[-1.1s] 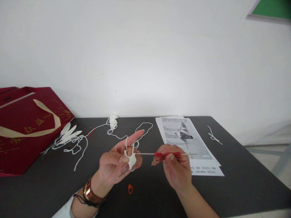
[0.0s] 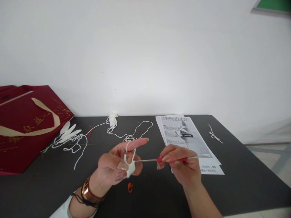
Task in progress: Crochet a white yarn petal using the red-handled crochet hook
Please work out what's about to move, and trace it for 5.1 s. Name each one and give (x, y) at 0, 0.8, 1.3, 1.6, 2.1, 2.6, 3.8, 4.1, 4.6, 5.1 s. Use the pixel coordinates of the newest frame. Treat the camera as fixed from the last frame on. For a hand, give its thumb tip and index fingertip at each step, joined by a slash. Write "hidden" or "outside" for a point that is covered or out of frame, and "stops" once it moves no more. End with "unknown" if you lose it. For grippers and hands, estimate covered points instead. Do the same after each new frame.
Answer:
red-handled crochet hook: (167, 160) (168, 159) (167, 159) (160, 150) (157, 146) (164, 151) (157, 151) (162, 153) (171, 155) (179, 164)
white crocheted yarn petal: (130, 168) (130, 171) (129, 174) (138, 168) (142, 157) (141, 153) (138, 163) (138, 168) (139, 170) (139, 165)
left hand: (125, 166)/(145, 141) (125, 168)/(146, 144) (124, 170)/(141, 152) (136, 167)/(145, 150) (142, 159)/(147, 138) (143, 153)/(143, 132) (138, 165)/(145, 136) (138, 166)/(149, 140) (140, 170)/(152, 143) (143, 165)/(152, 142)
right hand: (172, 162)/(167, 160) (173, 161)/(168, 158) (175, 159)/(170, 158) (165, 142)/(160, 147) (161, 141)/(155, 144) (163, 149)/(158, 147) (163, 145)/(156, 149) (169, 146)/(161, 152) (176, 151)/(169, 154) (175, 165)/(167, 163)

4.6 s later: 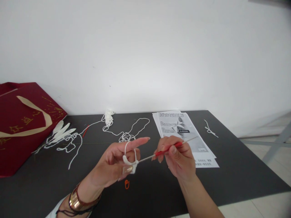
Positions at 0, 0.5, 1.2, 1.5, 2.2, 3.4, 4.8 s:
red-handled crochet hook: (166, 150) (173, 159) (149, 170) (148, 168) (141, 165) (162, 159) (156, 143)
white crocheted yarn petal: (133, 167) (133, 162) (131, 144) (130, 144) (129, 141) (130, 142) (132, 155)
left hand: (134, 167)/(147, 139) (137, 162)/(147, 138) (132, 144)/(134, 123) (131, 145)/(132, 123) (130, 140)/(128, 120) (130, 141)/(129, 121) (135, 151)/(142, 133)
right hand: (171, 146)/(164, 150) (170, 160)/(162, 159) (145, 180)/(142, 170) (145, 174)/(141, 166) (142, 175)/(133, 163) (156, 158)/(150, 154) (162, 134)/(155, 140)

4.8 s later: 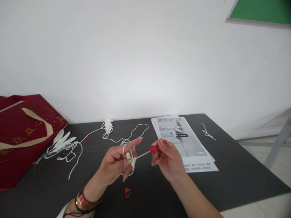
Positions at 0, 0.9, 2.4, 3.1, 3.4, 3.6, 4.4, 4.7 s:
red-handled crochet hook: (154, 149) (149, 151) (150, 144) (149, 144) (148, 144) (148, 145) (152, 154) (154, 149)
white crocheted yarn petal: (131, 161) (135, 165) (139, 146) (140, 143) (139, 142) (140, 142) (136, 151) (135, 152)
left hand: (134, 157)/(140, 140) (121, 165)/(126, 171) (137, 146)/(128, 130) (139, 146)/(124, 130) (137, 146)/(123, 130) (138, 147)/(125, 129) (133, 149)/(132, 129) (131, 148)/(131, 129)
right hand: (159, 140)/(153, 146) (151, 142)/(148, 148) (154, 139)/(149, 141) (151, 141)/(147, 141) (150, 141)/(146, 141) (150, 142)/(146, 143) (150, 154)/(147, 150) (155, 150)/(151, 147)

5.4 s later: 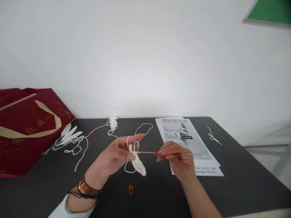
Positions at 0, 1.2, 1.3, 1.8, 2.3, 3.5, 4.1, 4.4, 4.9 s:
red-handled crochet hook: (165, 154) (160, 146) (162, 149) (159, 153) (164, 149) (167, 154) (162, 149) (160, 143) (154, 145)
white crocheted yarn petal: (138, 165) (145, 147) (145, 147) (143, 152) (142, 159) (140, 174) (143, 172) (147, 155) (150, 157)
left hand: (133, 158)/(143, 136) (145, 146)/(141, 128) (146, 145)/(140, 127) (140, 149)/(143, 129) (137, 154)/(141, 131) (136, 166)/(146, 140) (140, 166)/(146, 143) (146, 152)/(147, 134) (149, 153)/(150, 136)
right hand: (167, 155)/(163, 154) (161, 143)/(157, 142) (159, 147)/(156, 144) (157, 152)/(155, 149) (167, 148)/(163, 147) (172, 154)/(167, 154) (167, 143)/(163, 147) (164, 138)/(159, 139) (157, 139)/(153, 143)

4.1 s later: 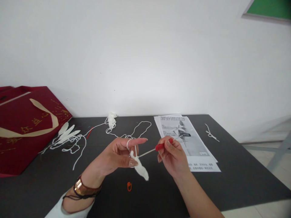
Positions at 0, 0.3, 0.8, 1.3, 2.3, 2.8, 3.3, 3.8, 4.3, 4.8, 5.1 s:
red-handled crochet hook: (160, 147) (158, 140) (152, 143) (149, 140) (146, 135) (145, 135) (146, 134) (146, 135) stops
white crocheted yarn petal: (140, 169) (145, 152) (148, 154) (145, 151) stops
left hand: (138, 163)/(144, 141) (144, 149)/(145, 132) (148, 150)/(149, 134) (145, 145)/(147, 137) (137, 142)/(138, 133) (137, 142)/(137, 133) (137, 142)/(137, 133) stops
right hand: (165, 141)/(161, 144) (162, 136)/(157, 137) (155, 137)/(151, 140) (146, 145)/(146, 136) (151, 151)/(148, 140) (153, 151)/(153, 145) (154, 151)/(152, 143) (153, 151)/(151, 144) (153, 151)/(149, 145) (150, 152)/(147, 147) (149, 152)/(146, 148)

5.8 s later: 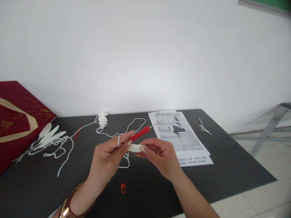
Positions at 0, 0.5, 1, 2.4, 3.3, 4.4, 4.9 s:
red-handled crochet hook: (140, 134) (142, 134) (142, 135) (144, 135) (144, 136) stops
left hand: (131, 141)/(132, 132) (131, 142)/(133, 133) (131, 143)/(134, 133) (133, 143)/(136, 134) stops

